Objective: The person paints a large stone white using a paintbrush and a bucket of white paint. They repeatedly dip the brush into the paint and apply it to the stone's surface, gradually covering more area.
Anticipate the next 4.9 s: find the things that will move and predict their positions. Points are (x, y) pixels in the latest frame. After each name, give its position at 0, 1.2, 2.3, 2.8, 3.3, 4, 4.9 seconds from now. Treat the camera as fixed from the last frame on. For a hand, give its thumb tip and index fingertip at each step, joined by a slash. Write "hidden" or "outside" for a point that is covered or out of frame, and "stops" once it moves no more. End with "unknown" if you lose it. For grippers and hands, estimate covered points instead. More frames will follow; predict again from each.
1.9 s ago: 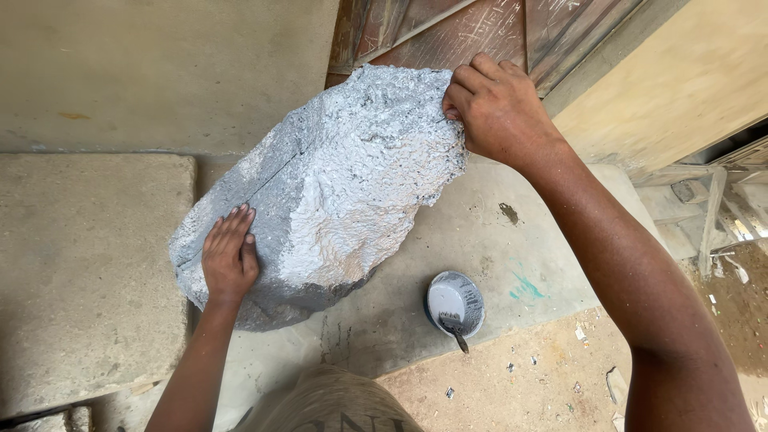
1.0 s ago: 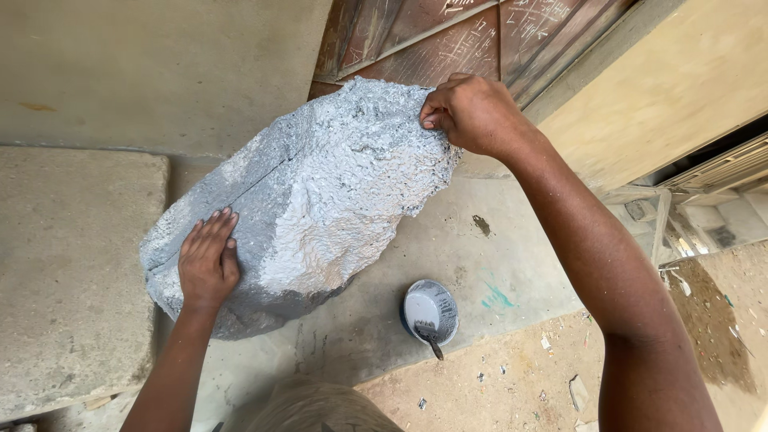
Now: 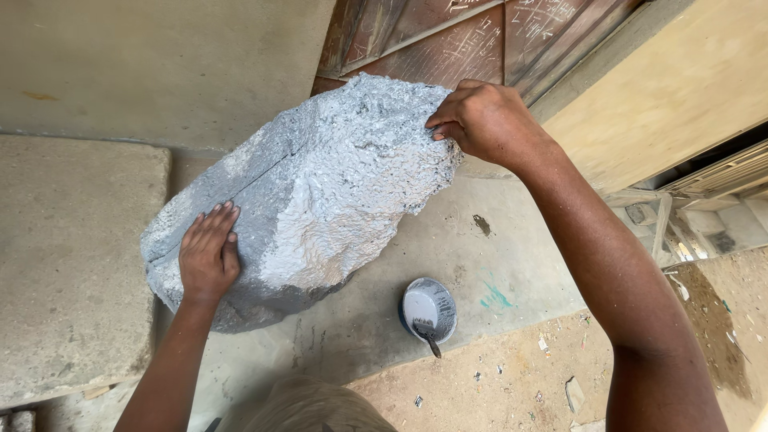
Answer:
large grey and white stone: (305, 199) (339, 180) (310, 183) (300, 175) (290, 168) (291, 176) (290, 176)
left hand: (228, 229)/(237, 212) (246, 229)/(253, 207) (198, 236)/(196, 216) unknown
right hand: (440, 135)/(436, 126) (550, 264)/(554, 250) (394, 400)/(395, 401) (404, 376)/(401, 379) (390, 346)/(383, 346) (382, 253)/(354, 255) (381, 255)/(351, 258)

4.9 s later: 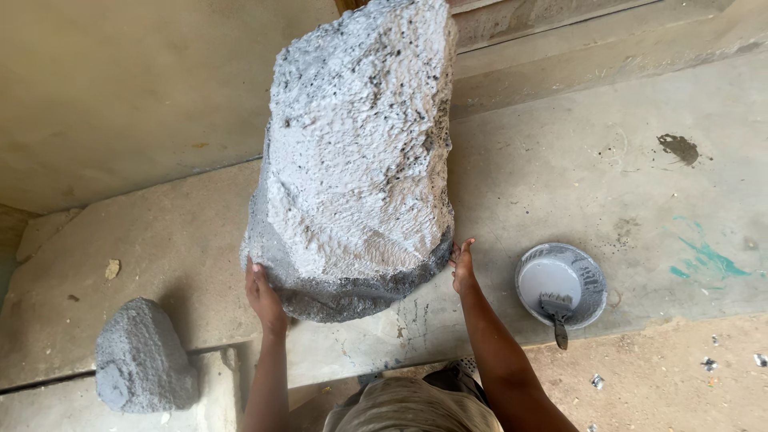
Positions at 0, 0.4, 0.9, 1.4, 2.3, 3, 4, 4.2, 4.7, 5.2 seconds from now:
large grey and white stone: (354, 168) (370, 178) (362, 186) (334, 190) (327, 186) (326, 193) (341, 197) (345, 199) (365, 202) (371, 211)
paintbrush: (558, 318) (558, 318) (558, 318) (558, 318) (560, 289) (561, 298) (597, 335) (605, 347) (619, 315) (523, 265)
left hand: (256, 260)/(250, 249) (264, 272)/(257, 262) (261, 281)/(271, 282) (247, 293)/(262, 311) (234, 292)/(249, 312) (234, 289)/(249, 312) (248, 282)/(264, 299) (255, 278)/(271, 295) (280, 276)/(273, 269) (284, 265)/(277, 259)
right hand: (475, 228)/(452, 232) (492, 255)/(463, 258) (494, 262)/(479, 259) (510, 325)/(515, 326) (587, 290)/(585, 293) (585, 295)/(584, 294) (632, 351)/(625, 345) (638, 361)/(632, 355) (661, 362)/(648, 348) (582, 294)/(562, 288)

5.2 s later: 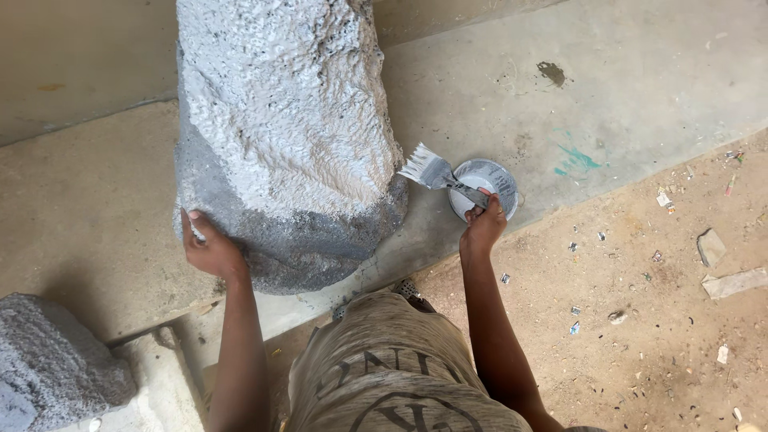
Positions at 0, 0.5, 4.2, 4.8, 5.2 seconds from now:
large grey and white stone: (288, 138) (285, 138) (257, 207) (283, 137) (282, 140)
paintbrush: (445, 179) (430, 178) hidden (460, 185) (452, 186)
left hand: (193, 210)/(180, 209) (187, 202)/(178, 204) (172, 210)/(154, 203) (190, 224)/(186, 218) (192, 230)/(181, 222)
right hand: (498, 192)/(482, 190) (476, 176)/(461, 174) unknown

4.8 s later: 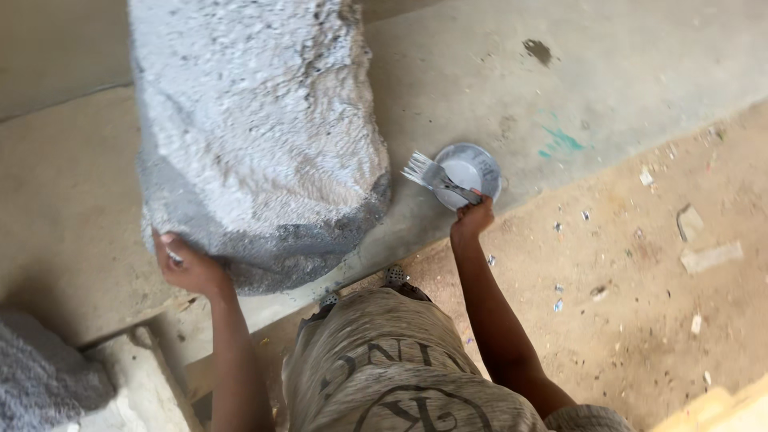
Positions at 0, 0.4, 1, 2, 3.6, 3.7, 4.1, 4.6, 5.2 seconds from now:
large grey and white stone: (258, 138) (257, 141) (261, 139) (258, 126) (256, 94) hidden hidden hidden (265, 139)
paintbrush: (439, 180) (432, 182) (405, 193) (407, 194) (408, 196) (429, 181) (404, 206) (410, 198) (398, 212)
left hand: (165, 232)/(161, 224) (168, 238)/(156, 229) (172, 236)/(159, 227) (170, 231)/(157, 223) (182, 236)/(164, 227) unknown
right hand: (489, 187)/(476, 187) (473, 195)/(462, 195) (456, 185)/(444, 191) (451, 196)/(436, 195) (463, 188)/(444, 187) (468, 194)/(451, 188) (456, 199)/(438, 200) (452, 206)/(440, 204) (445, 216)/(431, 212)

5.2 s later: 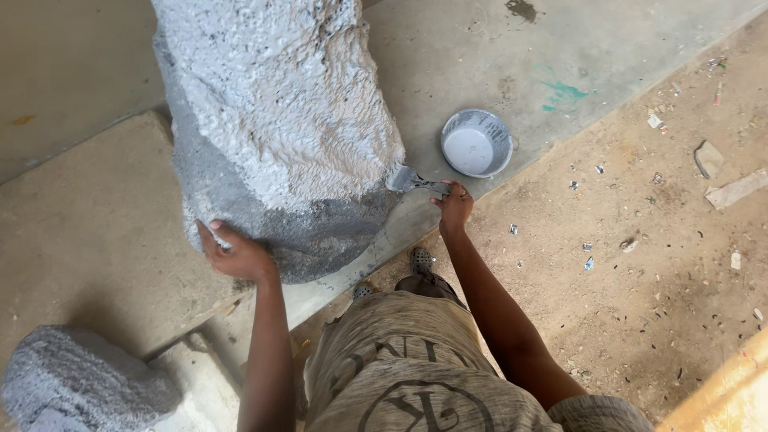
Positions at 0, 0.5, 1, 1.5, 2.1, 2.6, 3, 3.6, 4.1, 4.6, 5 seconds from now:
large grey and white stone: (282, 126) (287, 141) (291, 144) (290, 139) (287, 130) (287, 115) (276, 108) stops
paintbrush: (416, 181) (407, 191) (418, 184) (416, 160) (410, 153) (278, 165) (247, 158) (230, 161) (219, 127) (205, 115) (191, 84)
left hand: (212, 221)/(198, 221) (216, 218)/(204, 219) (218, 209)/(207, 212) (218, 209)/(208, 211) (222, 210)/(210, 210) (217, 223)/(208, 205) (214, 216)/(204, 201) (218, 216)/(207, 202) (214, 215)/(205, 201) (216, 217)/(206, 202) (217, 221)/(208, 205)
right hand: (462, 176)/(449, 175) (451, 188)/(437, 186) (453, 184)/(440, 182) (462, 148)/(446, 148) (472, 151)/(454, 152) (303, 157)/(303, 157) (257, 134)/(261, 135) (199, 139)/(214, 135) (179, 90)/(200, 96) (162, 72)/(187, 88) (125, 5)/(156, 30)

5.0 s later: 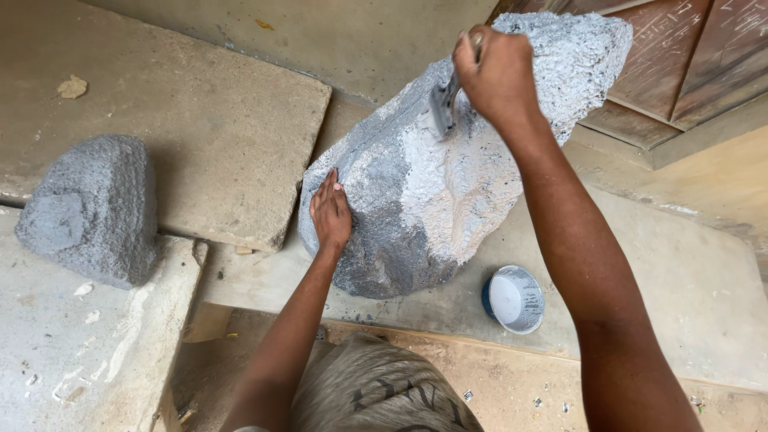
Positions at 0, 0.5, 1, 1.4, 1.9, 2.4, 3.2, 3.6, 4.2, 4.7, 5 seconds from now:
paintbrush: (449, 95) (441, 99) (452, 82) (448, 93) (446, 95) (425, 108) (426, 94) (413, 110) (412, 131) (428, 151) (425, 159)
right hand: (476, 30)/(469, 54) (450, 43)/(448, 60) (455, 25)/(456, 53) (457, 38)/(454, 56) (457, 36)/(456, 61) (442, 47)/(437, 66) (428, 41)/(430, 63) (421, 59)/(418, 77) (424, 87)/(422, 105) (447, 129)/(439, 140) (453, 135)/(445, 143)

